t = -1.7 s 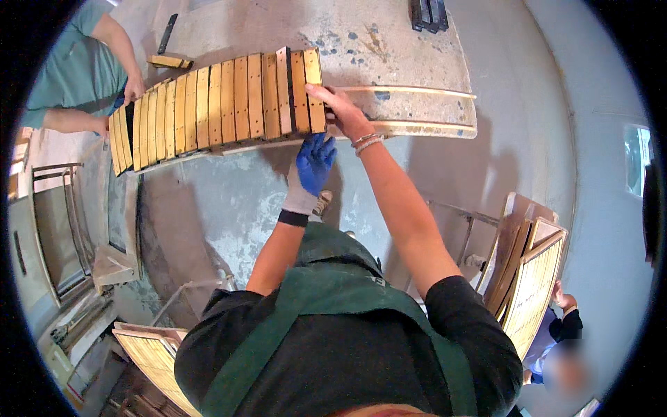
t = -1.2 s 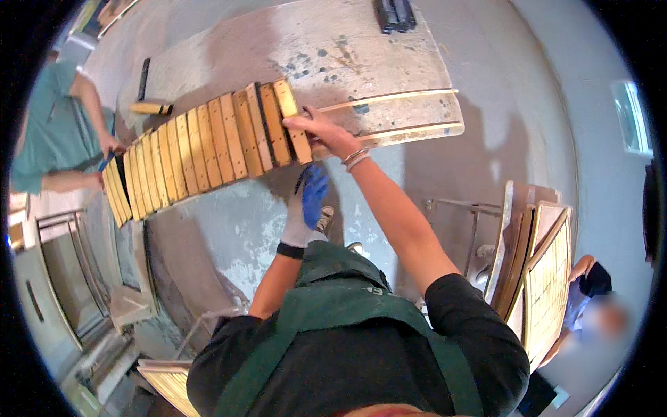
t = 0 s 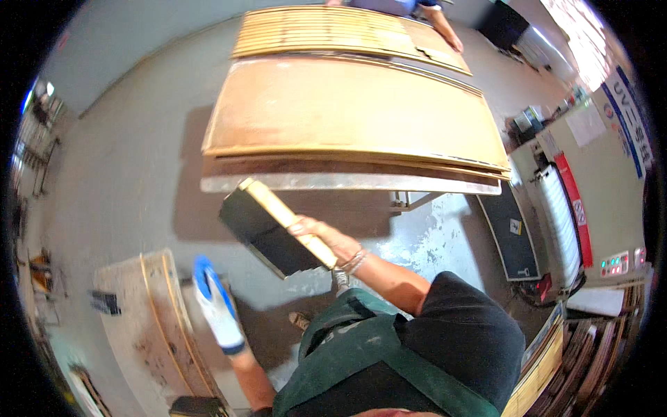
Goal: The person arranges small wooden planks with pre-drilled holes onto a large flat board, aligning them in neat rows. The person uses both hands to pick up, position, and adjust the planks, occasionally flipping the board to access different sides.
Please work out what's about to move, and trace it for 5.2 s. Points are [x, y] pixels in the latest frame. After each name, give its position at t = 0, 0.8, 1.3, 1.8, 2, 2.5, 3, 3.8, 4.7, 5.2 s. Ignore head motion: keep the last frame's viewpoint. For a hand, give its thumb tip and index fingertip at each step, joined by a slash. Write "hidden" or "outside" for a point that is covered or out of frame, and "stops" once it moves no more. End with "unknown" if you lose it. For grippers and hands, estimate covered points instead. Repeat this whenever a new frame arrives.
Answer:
narrow stack of black-edged wooden planks: [273, 229] [469, 99] [429, 51] [431, 46] [431, 46] [431, 46] [431, 46] [431, 46] hidden hidden
large flat tan board: [349, 113] [372, 115] [380, 132] [379, 107] [380, 115] [408, 157] [507, 291] [508, 371] outside outside
left hand: [214, 273]/[205, 261] [196, 156]/[190, 168] [198, 223]/[195, 231] [200, 133]/[205, 146] [206, 135]/[204, 148] [204, 161]/[204, 161] [384, 183]/[374, 191] [445, 334]/[440, 342] [465, 408]/[482, 415] outside
right hand: [287, 232]/[277, 230] [478, 93]/[466, 91] [425, 50]/[444, 50] [453, 68]/[466, 64] [474, 151]/[475, 162] [440, 198]/[444, 201] [512, 337]/[513, 338] [449, 407]/[447, 401] outside outside

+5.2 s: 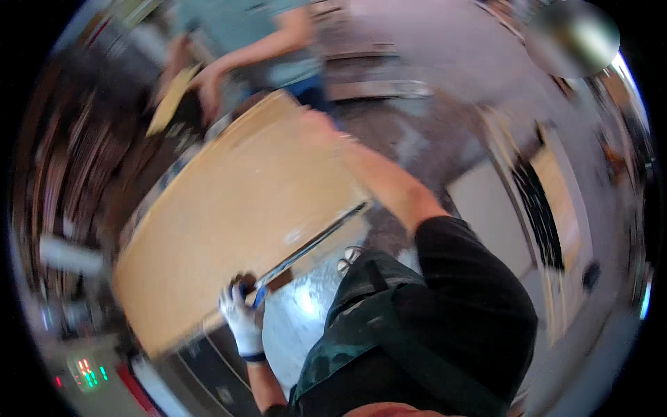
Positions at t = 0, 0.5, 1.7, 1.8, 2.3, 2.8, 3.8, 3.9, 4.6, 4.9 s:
large flat tan board: [245, 214] [282, 229] stops
three-wide bundle of drilled wooden planks: hidden [573, 236] [570, 235] [570, 236] [570, 236] [569, 237] [571, 252] [572, 255] [481, 274] [264, 337]
left hand: [265, 290]/[242, 283] [363, 255]/[368, 237] [530, 259]/[526, 244] [531, 260]/[527, 247] [531, 261]/[537, 245] [532, 258]/[544, 245] [565, 254]/[555, 253] [566, 257]/[556, 253] [471, 289]/[449, 259] [286, 343]/[256, 338]
right hand: [301, 128]/[301, 123] [444, 205]/[435, 204] [562, 241]/[552, 236] [562, 243]/[552, 237] [558, 238]/[551, 238] [561, 240]/[551, 239] [568, 270]/[556, 259] [570, 273]/[558, 264] [501, 268]/[483, 255] [277, 318]/[268, 308]

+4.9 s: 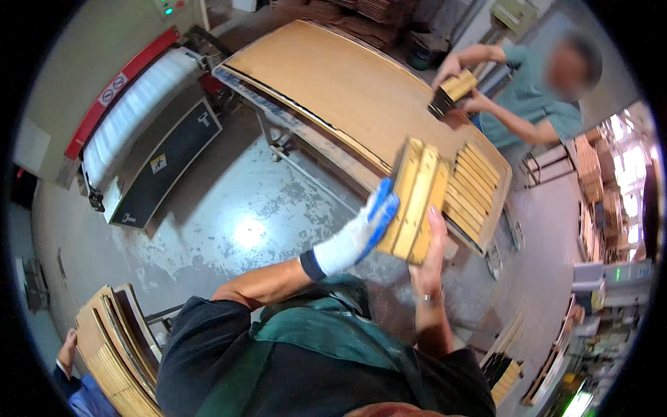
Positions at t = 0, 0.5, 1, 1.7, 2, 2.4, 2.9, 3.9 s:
three-wide bundle of drilled wooden planks: [415, 201] [294, 58] [308, 34] [311, 27] [310, 31] [309, 30] [316, 31] [309, 35]
small stack of drilled wooden planks: hidden hidden hidden hidden hidden hidden [357, 45] [358, 63]
left hand: [388, 223]/[396, 192] [279, 54]/[292, 54] [305, 38]/[301, 29] [295, 44]/[298, 37] [267, 29]/[272, 21] [270, 25]/[275, 19] [300, 33]/[323, 9] [276, 57]/[300, 37]
right hand: [434, 211]/[421, 200] [301, 40]/[292, 51] [311, 16]/[310, 30] [308, 32]/[318, 7] [312, 30]/[318, 7] [311, 27]/[320, 9] [353, 56]/[364, 33] [358, 72]/[366, 51]

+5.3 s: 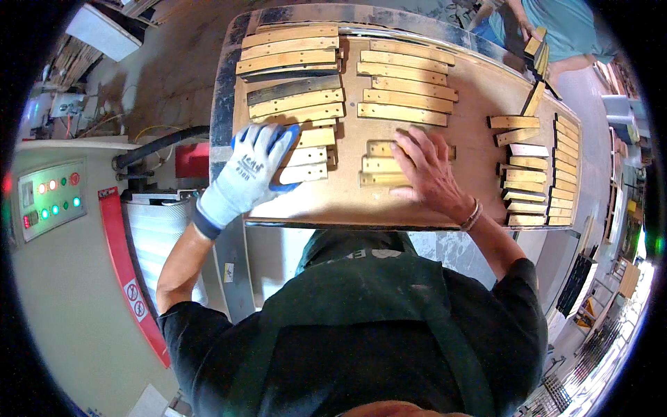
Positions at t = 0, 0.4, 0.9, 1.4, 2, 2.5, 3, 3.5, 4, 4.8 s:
three-wide bundle of drilled wooden planks: [289, 52] [289, 52] [289, 52] [289, 52] [289, 52] [309, 52] [310, 49] [311, 42] [274, 37] [278, 88]
small stack of drilled wooden planks: [401, 165] [407, 141] [407, 141] [407, 141] [407, 141] hidden hidden hidden hidden hidden
small stack of drilled wooden planks: [294, 153] [303, 201] [300, 187] [297, 183] stops
handful of drilled wooden planks: hidden hidden [286, 46] [304, 55] [396, 187] [394, 187] [389, 191] [365, 225] [372, 221] [395, 220]
left hand: [294, 185]/[296, 129] [306, 225]/[312, 178] [306, 210]/[310, 156] [304, 207]/[309, 156] [303, 167]/[302, 115] [302, 71]/[306, 27] [303, 66]/[303, 24] [305, 63]/[297, 21] [275, 63]/[254, 22] [277, 120]/[258, 75]
right hand: [398, 189]/[396, 142] [386, 130]/[388, 88] [296, 65]/[292, 38] [334, 80]/[320, 35] [408, 210]/[398, 162] [405, 197]/[409, 165] [397, 211]/[401, 175] [383, 229]/[379, 216] [385, 243]/[383, 208] [407, 234]/[410, 204]

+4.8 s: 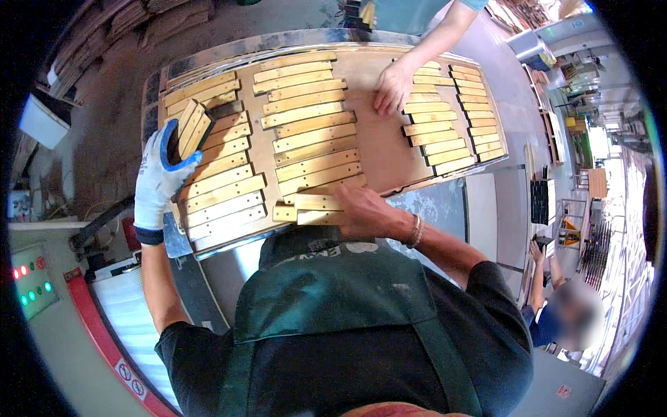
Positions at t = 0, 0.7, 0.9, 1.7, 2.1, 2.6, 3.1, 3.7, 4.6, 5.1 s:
three-wide bundle of drilled wooden planks: [192, 128] [189, 150] [186, 154] [200, 160] [276, 164] [327, 156] [346, 99] [326, 119] [363, 66] [379, 73]
handful of drilled wooden planks: [325, 210] [358, 111] [364, 78] [374, 142] [389, 161] [378, 177] [391, 165] stops
left hand: [197, 155]/[174, 121] [193, 177]/[170, 140] [194, 182]/[167, 146] [215, 186]/[189, 142] [302, 191]/[279, 138] [355, 184]/[336, 130] [360, 128]/[357, 71] [343, 145]/[336, 88] [373, 87]/[362, 43] [381, 83]/[380, 60]
right hand: [343, 219]/[335, 191] [354, 135]/[368, 118] [361, 99]/[372, 89] [383, 174]/[387, 146] [405, 166]/[387, 144] [386, 193]/[376, 148] [405, 167]/[410, 140] [363, 127]/[376, 89] [374, 112]/[377, 84] [436, 148]/[441, 133]

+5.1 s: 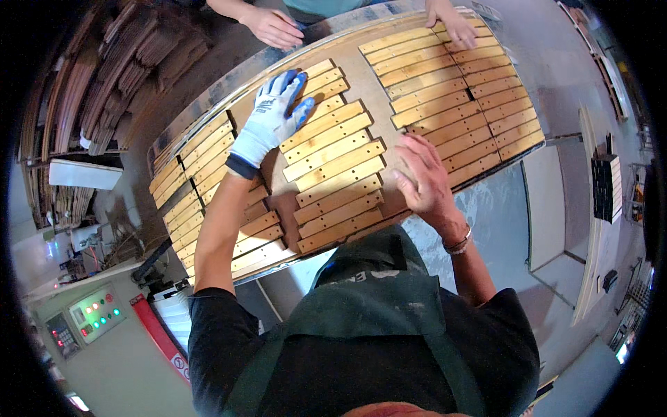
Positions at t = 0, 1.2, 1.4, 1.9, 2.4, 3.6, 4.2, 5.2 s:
three-wide bundle of drilled wooden planks: [316, 85] [298, 91] hidden hidden hidden hidden hidden hidden
left hand: [312, 103]/[304, 73] [182, 183]/[168, 166] [190, 177]/[176, 158] [178, 241]/[168, 224] [188, 248]/[170, 233] [192, 187]/[173, 169] [193, 245]/[171, 228] [179, 174]/[170, 164]
right hand: [395, 171]/[396, 150] [221, 277]/[200, 262] [219, 276]/[201, 262] [240, 266]/[226, 245] [328, 226]/[317, 189] [222, 201]/[221, 166] [290, 263]/[269, 228] [307, 246]/[314, 233]

